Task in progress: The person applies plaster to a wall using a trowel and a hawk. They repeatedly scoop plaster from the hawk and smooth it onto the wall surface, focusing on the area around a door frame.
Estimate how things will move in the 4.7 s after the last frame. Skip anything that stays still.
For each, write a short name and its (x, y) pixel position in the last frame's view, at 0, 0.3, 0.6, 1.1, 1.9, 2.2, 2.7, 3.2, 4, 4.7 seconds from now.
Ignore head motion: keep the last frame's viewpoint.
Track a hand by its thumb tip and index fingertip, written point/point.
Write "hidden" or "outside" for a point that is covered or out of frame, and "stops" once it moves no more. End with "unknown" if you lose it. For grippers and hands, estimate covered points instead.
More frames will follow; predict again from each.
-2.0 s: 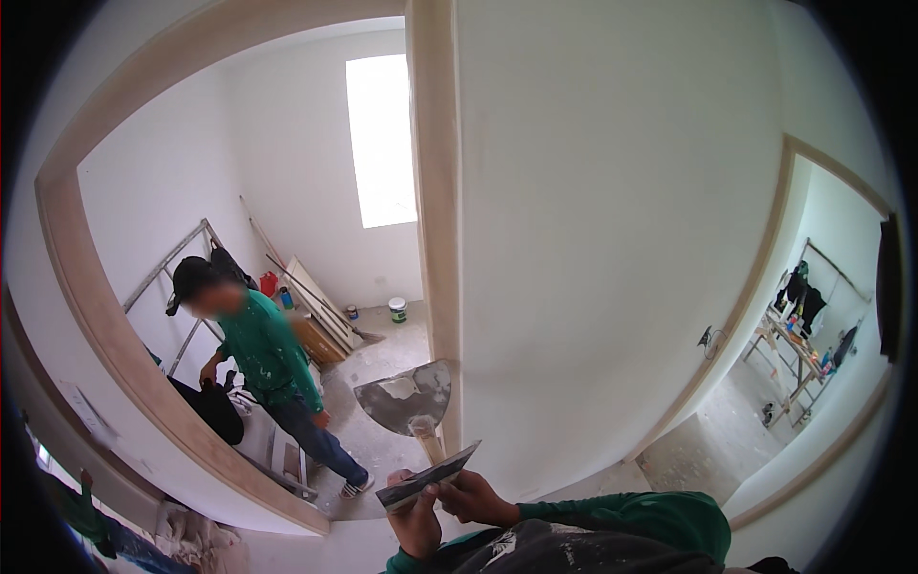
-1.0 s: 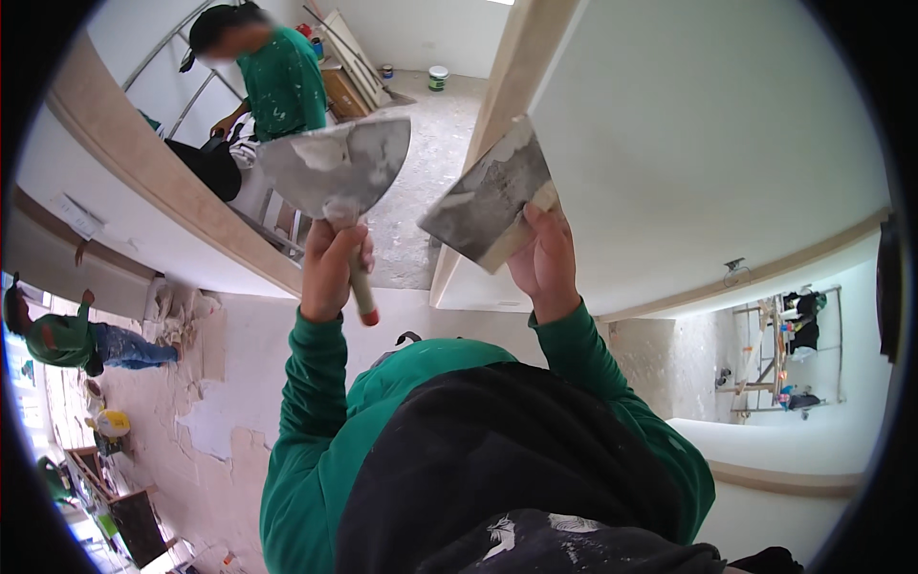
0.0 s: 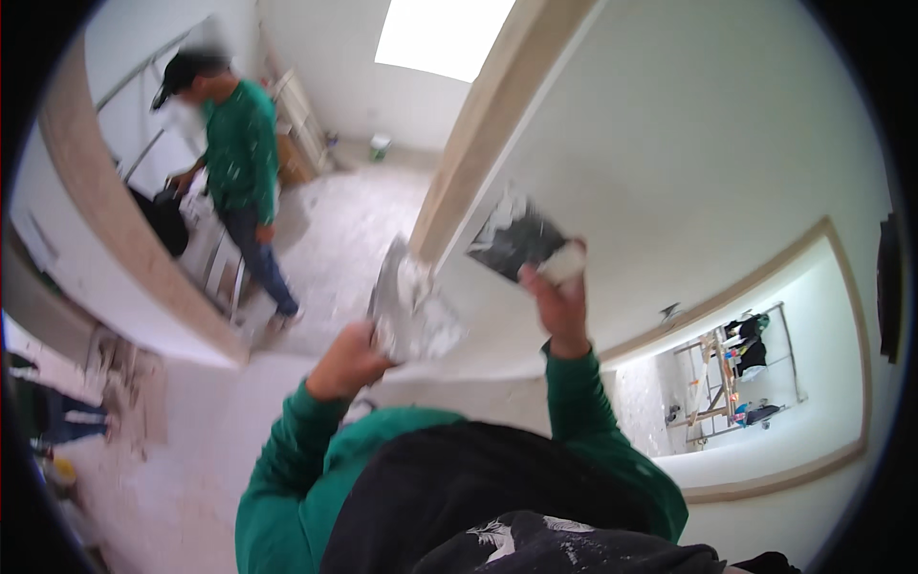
wide putty knife with red-tipped handle: (409, 313) (392, 314) (373, 307) (388, 316) (392, 321) (400, 332) (402, 333) (400, 339) (372, 343) (346, 358)
rectangular steel scraper with wooden grip: (522, 241) (493, 284) outside outside hidden outside (634, 31) (602, 9) (437, 345) (402, 353)
left hand: (410, 354)/(407, 339) (409, 349)/(404, 336) (396, 342)/(388, 335) (407, 349)/(399, 339) (408, 357)/(403, 347) (414, 366)/(406, 356) (413, 369)/(407, 357) (409, 373)/(404, 359) (383, 375)/(371, 362) (366, 396)/(344, 389)
right hand: (518, 272)/(525, 250) (518, 300)/(487, 293) (777, 65)/outside unknown

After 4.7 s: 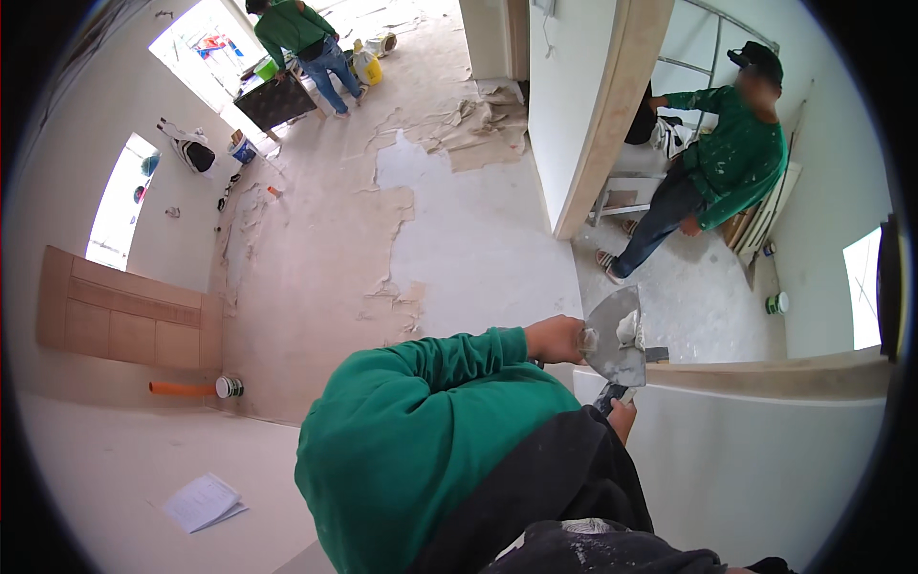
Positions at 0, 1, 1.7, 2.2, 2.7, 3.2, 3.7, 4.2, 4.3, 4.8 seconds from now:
wide putty knife with red-tipped handle: (612, 339) (524, 311) (393, 269) (366, 226) (335, 190) (333, 106) (312, 87) (285, 74) (278, 75) (258, 86)
rectangular steel scraper with wooden grip: (612, 396) hidden hidden hidden hidden (347, 105) (326, 76) (276, 73) (274, 76) (269, 72)
left hand: (578, 365)/(580, 342) (508, 324)/(516, 316) (398, 285)/(398, 283) (375, 233)/(375, 236) (347, 189)/(347, 193) (336, 112)/(338, 112) (314, 90)/(314, 91) (286, 77)/(288, 78) (279, 78)/(281, 79) (261, 86)/(259, 90)
right hand: (612, 404)/(617, 396) (569, 386)/(577, 392) (491, 322)/(494, 324) (488, 278)/(486, 278) (492, 214)/(493, 216) (361, 108)/(360, 115) (330, 71)/(327, 75) (280, 75)/(277, 77) (280, 77)/(277, 81) (270, 71)/(271, 70)

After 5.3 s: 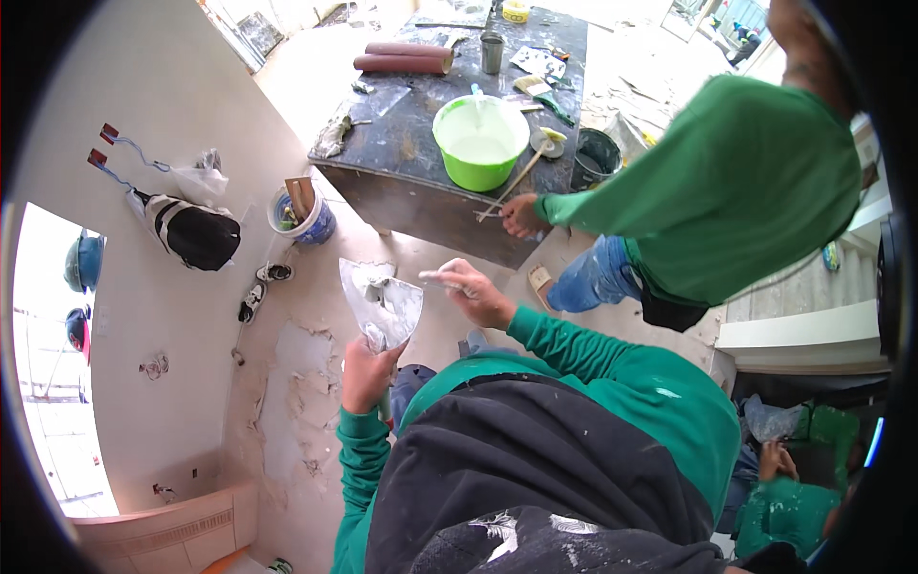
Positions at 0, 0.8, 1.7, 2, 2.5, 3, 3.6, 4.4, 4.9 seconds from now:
wide putty knife with red-tipped handle: (379, 311) (409, 188) (601, 450) (620, 519) (643, 561) outside outside outside outside
rectangular steel scraper with wooden grip: (448, 281) (417, 178) (603, 496) (629, 561) outside outside outside outside hidden
left hand: (402, 343)/(400, 340) (410, 223)/(407, 222) (567, 470)/(566, 456) (591, 526)/(598, 516) (622, 561)/(633, 555) outside outside outside outside
right hand: (452, 292)/(431, 276) (432, 210)/(421, 175) (590, 516)/(609, 504) (608, 572)/(627, 567) outside outside outside outside unknown

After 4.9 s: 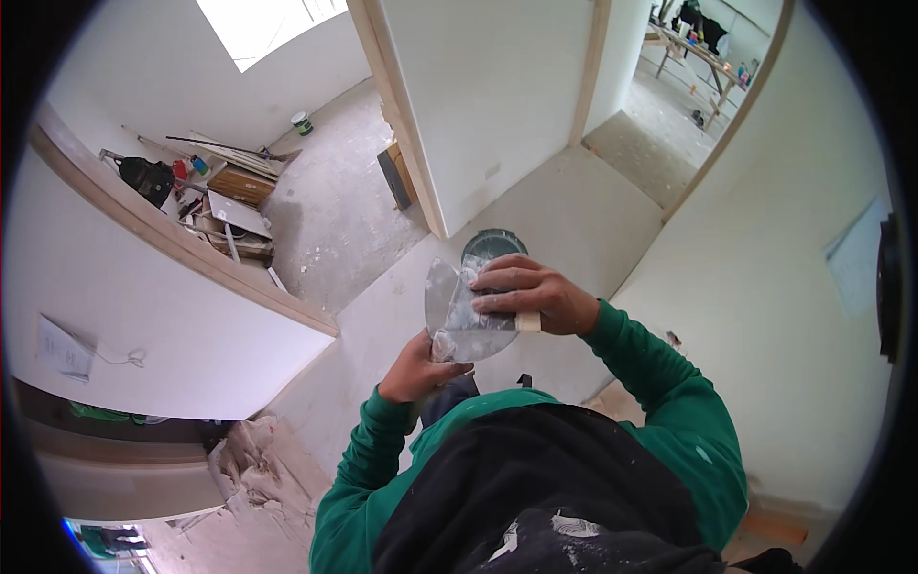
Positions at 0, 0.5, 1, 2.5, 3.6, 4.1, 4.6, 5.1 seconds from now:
wide putty knife with red-tipped handle: (459, 319) (409, 136) (364, 76) (386, 185) (397, 192) (400, 181) (401, 179) (404, 174)
rectangular steel scraper with wooden grip: (495, 298) (512, 144) (438, 48) hidden outside outside outside outside
left hand: (469, 366)/(467, 334) (434, 155)/(433, 162) (389, 81)/(383, 82) (407, 187)/(402, 189) (416, 195)/(411, 196) (421, 184)/(420, 187) (423, 182)/(422, 185) (427, 175)/(422, 179)
right hand: (502, 316)/(481, 301) (521, 148)/(514, 139) (451, 41)/(436, 42) unknown

